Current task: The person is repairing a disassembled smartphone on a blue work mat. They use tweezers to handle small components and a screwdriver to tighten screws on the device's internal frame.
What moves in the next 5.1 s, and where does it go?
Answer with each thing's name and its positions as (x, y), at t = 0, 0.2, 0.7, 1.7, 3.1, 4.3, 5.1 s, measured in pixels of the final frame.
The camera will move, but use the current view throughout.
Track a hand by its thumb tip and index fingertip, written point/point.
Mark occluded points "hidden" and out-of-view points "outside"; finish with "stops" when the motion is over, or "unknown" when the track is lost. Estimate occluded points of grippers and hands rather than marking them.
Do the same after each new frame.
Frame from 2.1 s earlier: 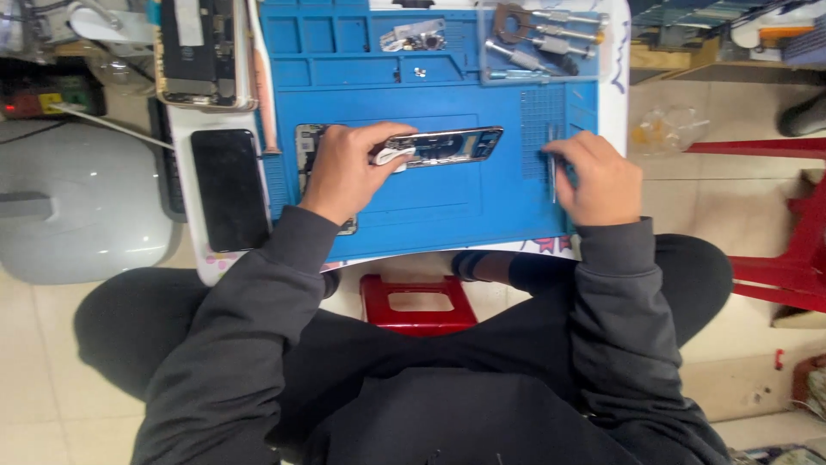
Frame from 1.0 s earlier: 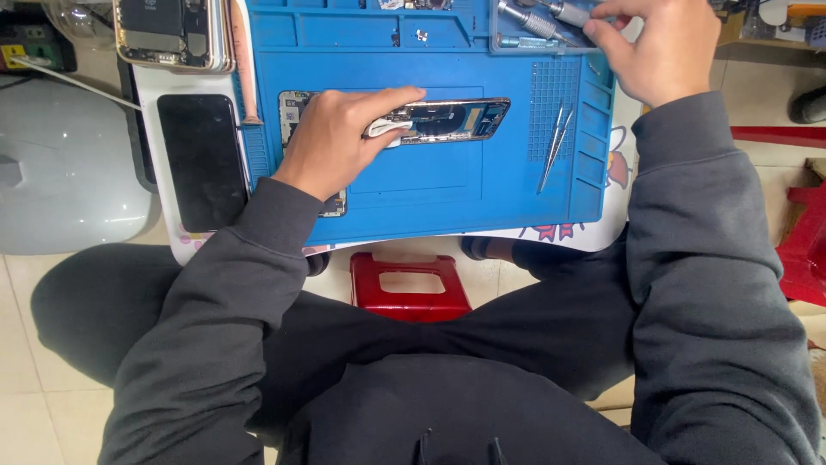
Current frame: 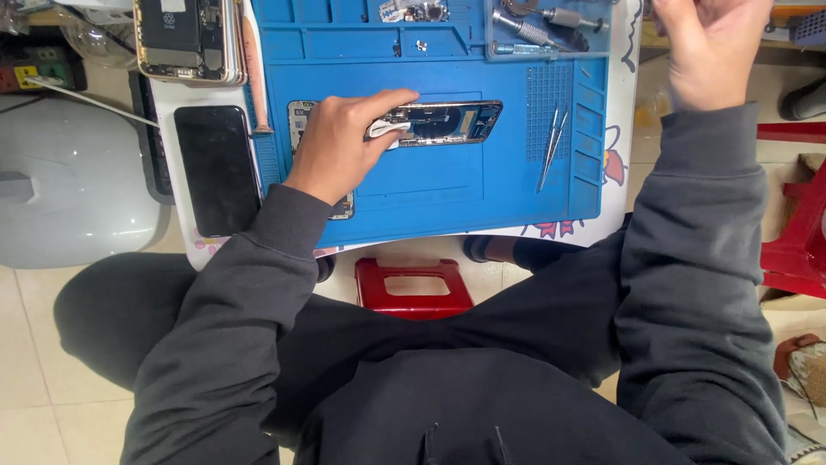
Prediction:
gold-capped screwdriver: (576, 38) (576, 68) (476, 135) (506, 90) (479, 109) (473, 113) (468, 102)
left hand: (402, 136)/(413, 90) (403, 135)/(414, 89) (397, 139)/(412, 108) (402, 130)/(406, 97) (402, 130)/(412, 105) stops
right hand: outside (603, 35)/(591, 45) (473, 130)/(470, 134) (517, 57)/(517, 78) (478, 98)/(481, 105) (473, 99)/(480, 108) (460, 99)/(453, 87)

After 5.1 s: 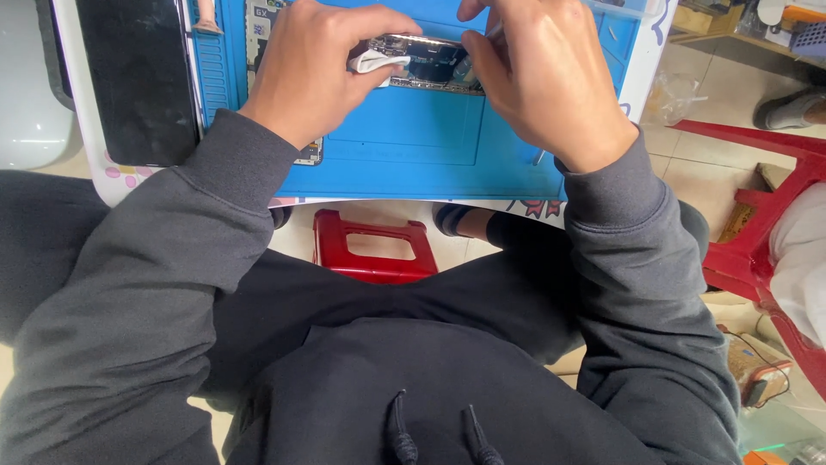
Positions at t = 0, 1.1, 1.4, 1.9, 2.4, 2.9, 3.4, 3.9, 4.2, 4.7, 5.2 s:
gold-capped screwdriver: (492, 39) (472, 61) (467, 66) (484, 47) (487, 52) (477, 59) (468, 64) (471, 60) (465, 61) (454, 63) (469, 63)
left hand: (401, 64)/(412, 30) (400, 63)/(406, 29) (396, 62)/(406, 22) (391, 62)/(388, 16) (396, 62)/(405, 18) (401, 57)/(413, 34) (396, 56)/(407, 27) (400, 57)/(409, 32) (400, 57)/(407, 29) (407, 60)/(414, 30) (398, 54)/(407, 26)

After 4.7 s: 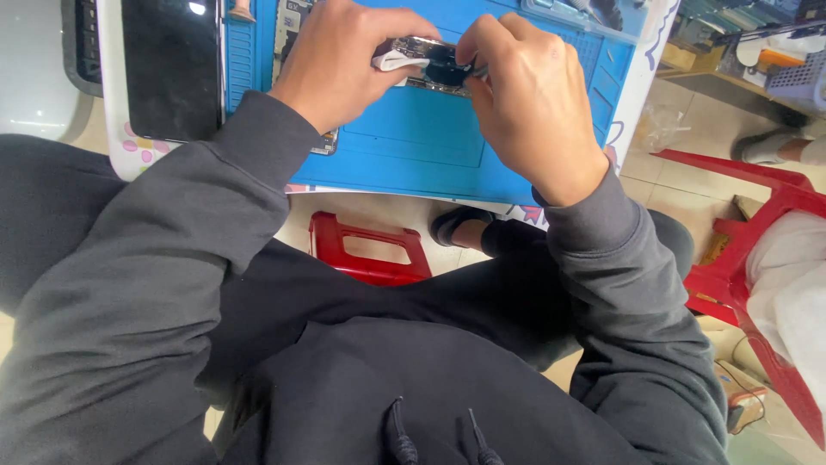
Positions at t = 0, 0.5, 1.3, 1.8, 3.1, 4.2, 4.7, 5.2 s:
opened smartphone frame: (439, 66) (446, 66) (445, 68) (447, 69) (443, 67) (497, 83) (477, 76) (470, 111)
folded white tissue: (400, 61) (405, 61) (404, 62) (403, 64) (402, 62) (407, 99) (424, 121) (435, 165)
gold-capped screwdriver: (475, 70) (489, 71) (493, 73) (497, 75) (499, 70) (635, 96) (563, 87) (528, 99)
left hand: (430, 66)/(439, 38) (422, 60)/(433, 35) (421, 63)/(434, 38) (421, 63)/(434, 36) (420, 65)/(431, 31) (436, 97)/(446, 33) (438, 115)/(440, 52) (418, 133)/(462, 121)
right hand: (491, 81)/(479, 57) (493, 78)/(479, 51) (493, 84)/(488, 59) (501, 82)/(497, 63) (497, 77)/(491, 60) (621, 89)/(588, 72) (534, 68)/(513, 70) (495, 86)/(486, 80)

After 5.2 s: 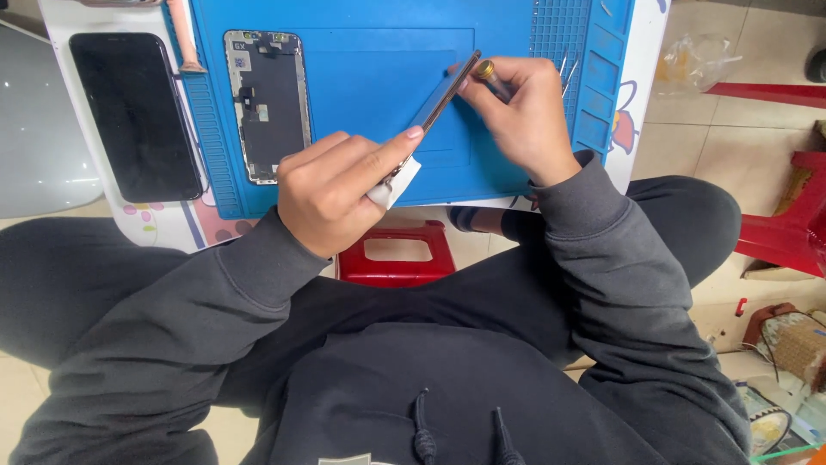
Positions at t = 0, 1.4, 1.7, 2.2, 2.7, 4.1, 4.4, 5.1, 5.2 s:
opened smartphone frame: (430, 114) (414, 83) (410, 74) (402, 66) (400, 66) (403, 65) stops
folded white tissue: (396, 182) (352, 105) (351, 94) (353, 80) stops
gold-capped screwdriver: (496, 84) (510, 67) (511, 56) (480, 41) (455, 45) (432, 46) (441, 45) (441, 55) (441, 54)
left hand: (376, 150)/(412, 134) (364, 89)/(376, 68) (363, 85)/(373, 53) (367, 78)/(375, 19) (372, 78)/(375, 27) (370, 78)/(378, 36) stops
right hand: (456, 78)/(447, 73) (513, 47)/(544, 30) (501, 60)/(540, 26) (474, 45)/(509, 22) (455, 39)/(482, 15) (431, 38)/(455, 41) (430, 29)/(463, 36) (440, 29)/(467, 47) (440, 40)/(462, 55)

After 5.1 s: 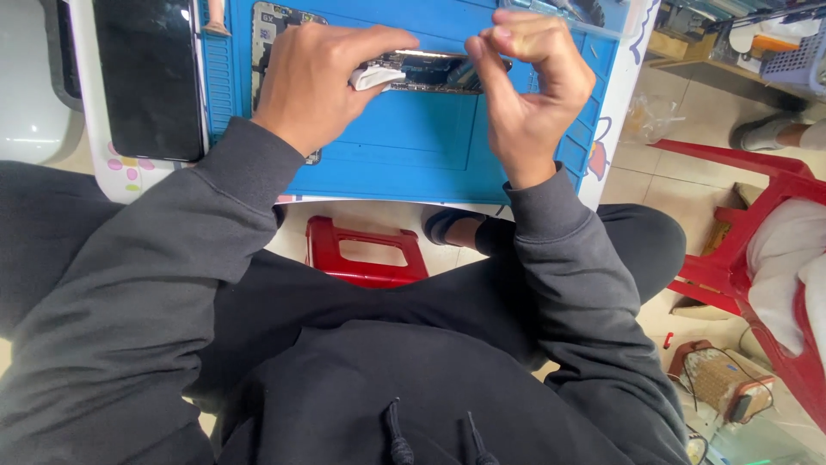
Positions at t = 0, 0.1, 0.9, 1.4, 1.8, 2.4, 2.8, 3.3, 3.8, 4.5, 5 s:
right hand: (477, 34)/(500, 54) (474, 45)/(493, 61) (468, 47)/(474, 34) (481, 42)/(494, 31) (477, 37)/(488, 36) (470, 46)/(479, 47) (463, 47)/(483, 49) (471, 45)/(489, 42) (463, 46)/(470, 33) (465, 60)/(472, 41) (462, 59)/(468, 48)

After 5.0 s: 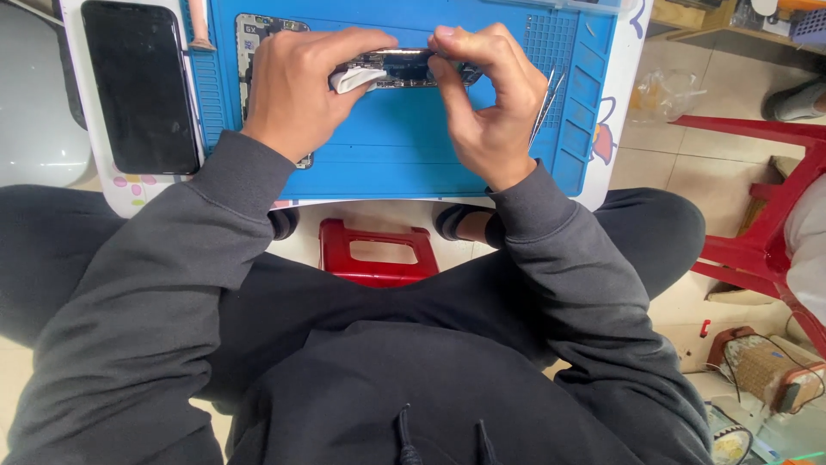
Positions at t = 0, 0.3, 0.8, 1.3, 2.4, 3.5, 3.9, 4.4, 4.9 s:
gold-capped screwdriver: (436, 57) (445, 56) (433, 65) (496, 55) outside outside stops
silver screwdriver: outside outside outside outside outside outside (588, 71) (508, 64) (482, 54)
left hand: (376, 74)/(390, 40) (379, 68)/(390, 43) (382, 70)/(392, 41) (379, 69)/(386, 30) (375, 88)/(388, 40) (371, 85)/(390, 18) (375, 88)/(394, 27) (373, 74)/(400, 39) (374, 75)/(397, 37)
right hand: (441, 53)/(443, 42) (446, 59)/(450, 40) (433, 63)/(428, 44) (516, 48)/(527, 27) outside outside (602, 33)/(597, 40) (483, 54)/(500, 59) (452, 48)/(475, 51)

